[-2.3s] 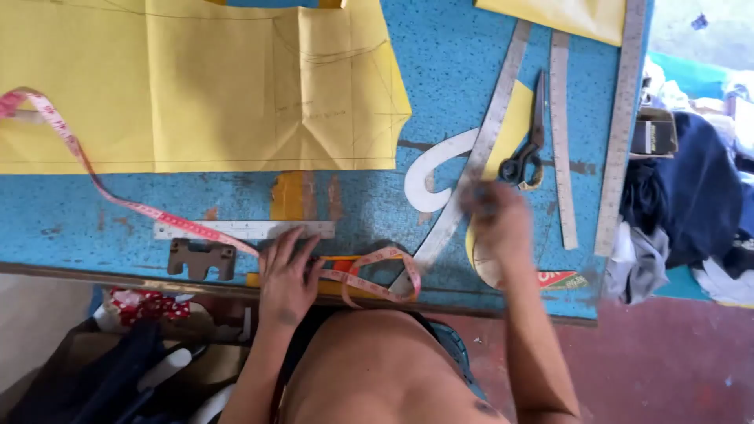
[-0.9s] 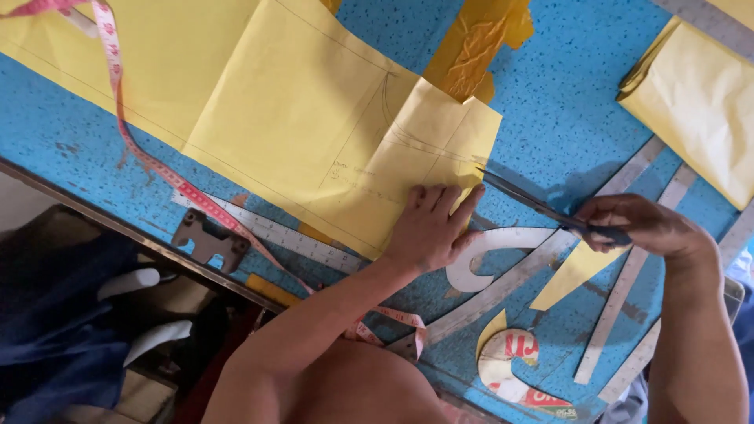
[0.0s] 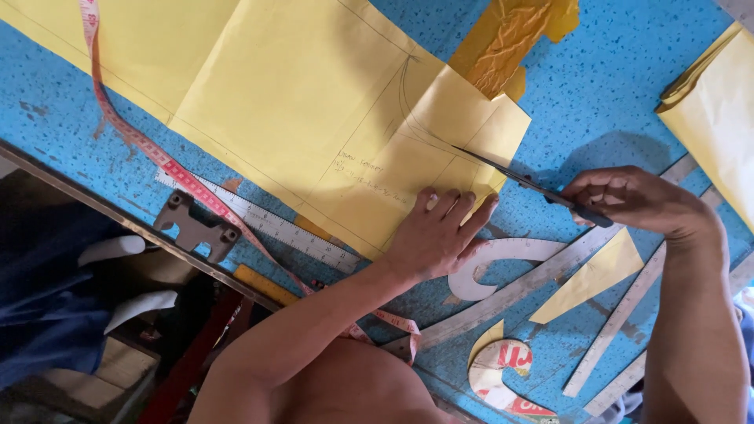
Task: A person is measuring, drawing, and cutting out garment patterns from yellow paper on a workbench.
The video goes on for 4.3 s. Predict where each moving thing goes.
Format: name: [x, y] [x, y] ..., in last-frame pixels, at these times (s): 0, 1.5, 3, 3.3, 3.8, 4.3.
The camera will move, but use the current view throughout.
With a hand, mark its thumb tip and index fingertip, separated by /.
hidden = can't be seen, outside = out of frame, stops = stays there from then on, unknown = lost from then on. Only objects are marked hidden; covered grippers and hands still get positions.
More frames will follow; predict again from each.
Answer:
black-handled scissors: [544, 192] [515, 194] [423, 197] [409, 192] [388, 181] [389, 178]
large yellow paper pattern: [259, 82] [229, 92] [206, 47] [216, 35] [208, 26] [208, 26]
left hand: [488, 240]/[491, 199] [418, 170]/[410, 134] [390, 130]/[391, 87] [389, 131]/[392, 85] [378, 116]/[388, 81] [377, 112]/[387, 80]
right hand: [583, 213]/[563, 199] [546, 214]/[529, 200] [436, 239]/[434, 219] [417, 235]/[418, 216] [394, 224]/[397, 208] [391, 223]/[394, 206]

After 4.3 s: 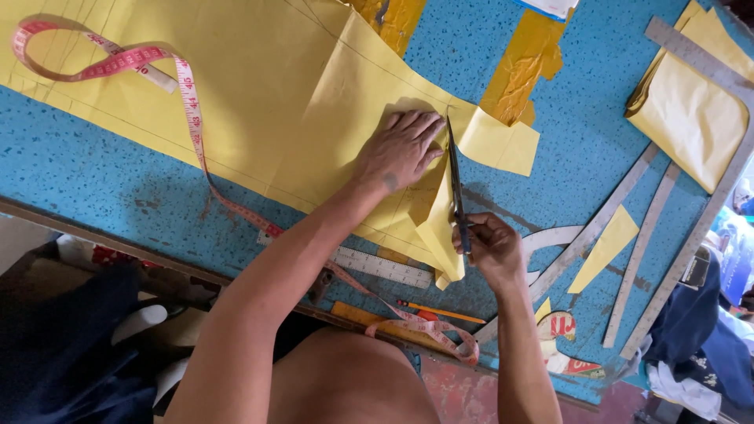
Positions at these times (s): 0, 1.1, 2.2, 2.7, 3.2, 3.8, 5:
black-handled scissors: [457, 200] [443, 180] [494, 155] [491, 153] [472, 144] [457, 135] [411, 112]
large yellow paper pattern: [295, 108] [278, 100] [295, 134] [289, 131] [289, 133] [309, 132] [302, 144]
left hand: [442, 152]/[437, 125] [439, 145]/[441, 123] [436, 174]/[426, 133] [435, 173]/[423, 136] [436, 173]/[422, 137] [362, 99]/[346, 50] [351, 87]/[317, 34]
right hand: [462, 235]/[460, 221] [441, 200]/[441, 198] [534, 179]/[517, 169] [533, 179]/[517, 167] [506, 173]/[494, 160] [487, 165]/[477, 149] [444, 136]/[424, 124]

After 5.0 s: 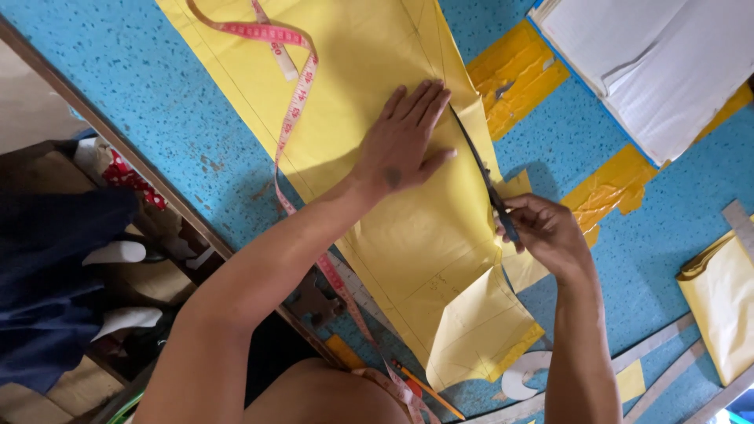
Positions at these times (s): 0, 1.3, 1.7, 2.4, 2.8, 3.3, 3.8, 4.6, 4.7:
black-handled scissors: [491, 191] [458, 146] [454, 125] [448, 88] [469, 129] [465, 108] [449, 82] [429, 28] [429, 26]
large yellow paper pattern: [383, 177] [375, 169] [376, 166] [381, 165] [364, 184] [358, 181] stops
left hand: [455, 148]/[447, 90] [435, 74]/[439, 17] [435, 73]/[429, 3] [420, 59]/outside [418, 117]/[422, 61] [415, 115]/[421, 58] [417, 113]/[422, 55] [412, 108]/[423, 45] [413, 107]/[422, 45]
right hand: [513, 226]/[499, 207] [467, 186]/[462, 171] [462, 164]/[456, 151] [451, 123]/[445, 112] [483, 165]/[484, 157] [470, 140]/[475, 127] [457, 113]/[461, 101] [442, 52]/[440, 48] [439, 49]/[439, 44]

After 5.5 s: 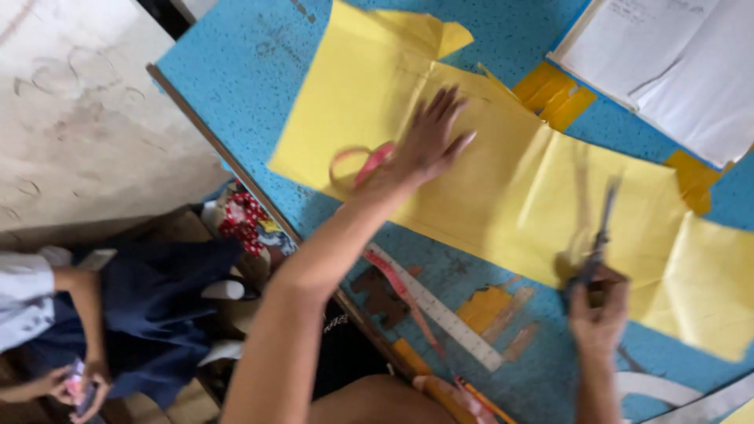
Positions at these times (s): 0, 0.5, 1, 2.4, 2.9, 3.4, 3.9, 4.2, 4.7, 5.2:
black-handled scissors: [600, 245] [467, 273] [310, 233] [334, 178] [348, 151] [357, 125] [369, 105] [381, 83] [390, 80] [479, 251]
large yellow paper pattern: [536, 188] [516, 174] [511, 163] [532, 189] stops
pink measuring tape: [395, 280] [370, 256] [377, 268] stops
large yellow paper offcut: hidden hidden hidden hidden hidden hidden hidden [356, 38] [358, 37] [329, 22]
left hand: [466, 134]/[462, 102] [368, 119]/[379, 78] [343, 130]/[366, 96] [345, 126]/[365, 88] [347, 124]/[364, 86] [343, 118]/[363, 83] [344, 116]/[361, 80] [342, 115]/[362, 81] [345, 117]/[362, 76] [337, 59]/[327, 32]
right hand: [579, 285]/[593, 276] [469, 292]/[465, 289] [295, 258]/[299, 263] [318, 200]/[318, 197] [332, 163]/[335, 165] [339, 140]/[343, 144] [354, 118]/[355, 123] [368, 96]/[369, 103] [377, 95]/[380, 100] [450, 282]/[466, 274]

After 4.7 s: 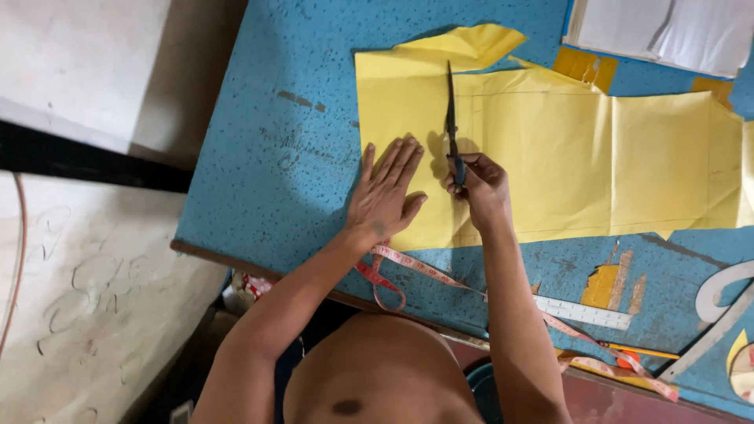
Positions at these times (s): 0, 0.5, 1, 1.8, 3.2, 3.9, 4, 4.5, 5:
black-handled scissors: [452, 139] [585, 244] [678, 309] [676, 318] stops
large yellow paper pattern: [610, 165] [610, 165] [610, 165] [610, 165] [610, 165] [614, 172] [616, 175] [638, 199] [650, 203]
large yellow paper offcut: [403, 112] [337, 96] [362, 105] [633, 332] [420, 310] [446, 233] stops
thin yellow paper strip: [536, 67] [536, 67] [536, 67] [545, 74] [468, 315] [444, 288] [445, 286] [458, 289] [455, 289]
small yellow paper offcut: [666, 234] [666, 234] [666, 234] [666, 234] [661, 239] [660, 236] [656, 236] [646, 253] [633, 233]
left hand: [427, 195]/[422, 147] [366, 130]/[344, 110] [344, 122]/[344, 94] [555, 80]/[565, 55] [445, 301]/[424, 314] [459, 238]/[463, 205] [463, 241]/[466, 204] [474, 245]/[471, 196] [471, 244]/[462, 196]
right hand: [453, 162]/[452, 163] [577, 283]/[587, 270] [649, 323]/[664, 327] [644, 332]/[646, 325] [656, 238]/[660, 236] [644, 238]/[661, 234] [643, 234]/[661, 232] [631, 258]/[647, 249] [627, 240]/[635, 238]

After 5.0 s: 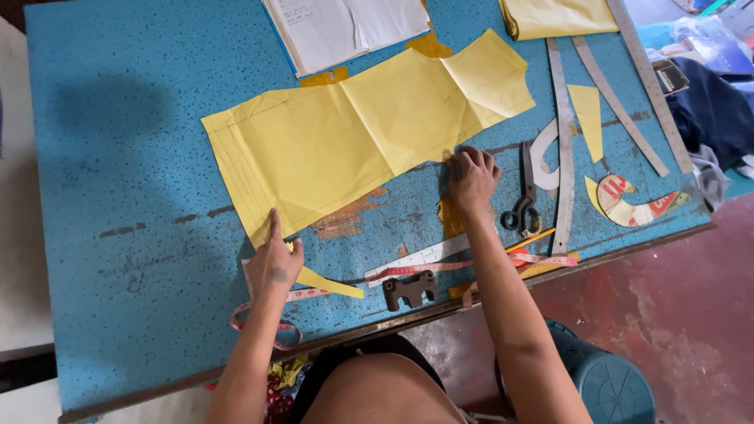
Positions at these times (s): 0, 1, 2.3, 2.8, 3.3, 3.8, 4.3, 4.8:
black-handled scissors: [527, 196] [527, 196] [527, 196] [536, 190] [554, 181] [499, 218] [478, 222] [476, 224]
large yellow paper pattern: [368, 133] [324, 143] [324, 143] [414, 100] [394, 151] [429, 186] [408, 204] [420, 214]
large yellow paper offcut: [289, 247] [375, 257] [564, 359] hidden hidden hidden hidden hidden
thin yellow paper strip: [330, 285] [357, 305] [529, 360] hidden hidden hidden hidden hidden
left hand: [299, 242]/[274, 212] [384, 230]/[371, 234] [314, 218]/[298, 193] [449, 168]/[429, 148] [392, 196]/[372, 203] [396, 226]/[382, 214] [432, 241]/[430, 231] [438, 235]/[438, 237]
right hand: [448, 165]/[453, 159] [401, 273]/[398, 222] [558, 343]/[577, 330] [524, 215]/[531, 194] [581, 197]/[576, 187] [526, 209]/[525, 217] [515, 220]/[507, 222] [508, 222]/[495, 224]

